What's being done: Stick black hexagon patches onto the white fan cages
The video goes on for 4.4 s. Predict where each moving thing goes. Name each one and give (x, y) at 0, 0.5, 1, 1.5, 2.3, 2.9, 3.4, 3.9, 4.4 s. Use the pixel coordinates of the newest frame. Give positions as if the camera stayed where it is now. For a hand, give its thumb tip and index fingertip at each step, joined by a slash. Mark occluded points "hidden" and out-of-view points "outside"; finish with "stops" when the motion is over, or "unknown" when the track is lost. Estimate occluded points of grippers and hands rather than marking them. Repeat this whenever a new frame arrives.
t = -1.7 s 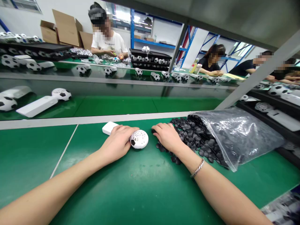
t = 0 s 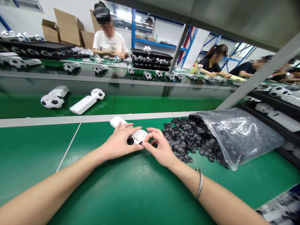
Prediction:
white soccer-ball handheld fan: (132, 134) (135, 135) (136, 133) (138, 134) (138, 134) (139, 134) (140, 135) (142, 135) (144, 136)
black hexagon patch: (141, 143) (142, 145) (138, 146) (134, 146) (135, 147) (134, 146) (134, 147) hidden hidden
black hexagon patch: hidden hidden (162, 133) (157, 136) (145, 145) (144, 145) (145, 146) (138, 147) (133, 144)
left hand: (143, 147)/(142, 129) (143, 149)/(143, 131) (143, 150)/(145, 131) (142, 151)/(147, 133) (143, 152)/(147, 133) (145, 148)/(149, 137) (147, 152)/(148, 136) (144, 151)/(146, 135) (140, 149)/(144, 134)
right hand: (145, 144)/(146, 143) (153, 135)/(154, 132) (162, 135)/(161, 133) (159, 136)/(156, 135) (148, 144)/(146, 144) (145, 146)/(149, 143) (157, 145)/(157, 139) (161, 144)/(162, 142) (162, 142)/(159, 141)

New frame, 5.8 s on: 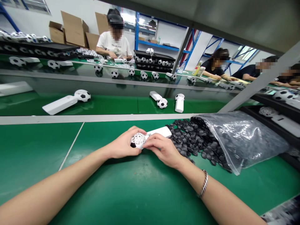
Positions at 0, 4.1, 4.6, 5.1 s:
white soccer-ball handheld fan: (146, 137) (193, 98) stops
right hand: (149, 146)/(143, 148) (161, 136)/(162, 135) unknown

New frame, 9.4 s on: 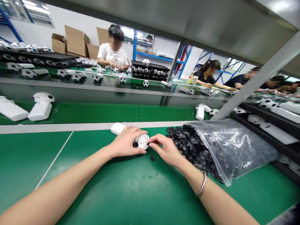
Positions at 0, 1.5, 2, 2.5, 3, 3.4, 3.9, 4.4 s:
white soccer-ball handheld fan: (135, 138) (140, 136) (141, 136) (141, 136) (141, 135) (142, 135) (140, 134) (143, 136)
black hexagon patch: (153, 158) (151, 146) (148, 143) (143, 147) (143, 146) (142, 146) hidden hidden
right hand: (151, 144)/(149, 143) (152, 148)/(150, 148) (150, 143)/(147, 140) (146, 148)/(141, 148) (143, 147)/(145, 142) (141, 146)/(146, 141) (160, 147)/(161, 144) (162, 158)/(161, 151)

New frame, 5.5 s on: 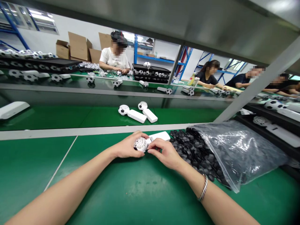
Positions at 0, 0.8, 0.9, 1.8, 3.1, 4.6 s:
white soccer-ball handheld fan: (148, 141) (148, 141) (148, 141) (118, 114) (156, 112) (156, 112)
left hand: (143, 154)/(149, 139) (144, 152)/(150, 139) (144, 152)/(150, 139) (122, 121)/(115, 111) (126, 132)/(124, 120) (125, 130)/(125, 122)
right hand: (150, 149)/(149, 149) (146, 148)/(147, 149) (146, 148)/(148, 148) (161, 138)/(162, 134) (165, 149)/(165, 151) unknown

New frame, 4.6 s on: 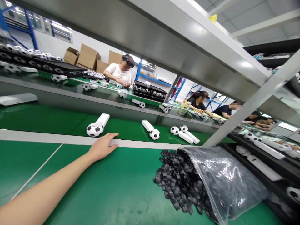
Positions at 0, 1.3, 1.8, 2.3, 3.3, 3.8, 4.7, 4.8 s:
white soccer-ball handheld fan: (12, 100) (34, 106) (59, 132) (111, 186) (132, 178) (134, 178) (137, 170) (137, 170)
black hexagon patch: hidden hidden hidden hidden (135, 182) (134, 180) (130, 173) (130, 173)
left hand: (117, 143)/(118, 135) (32, 114)/(26, 99) unknown

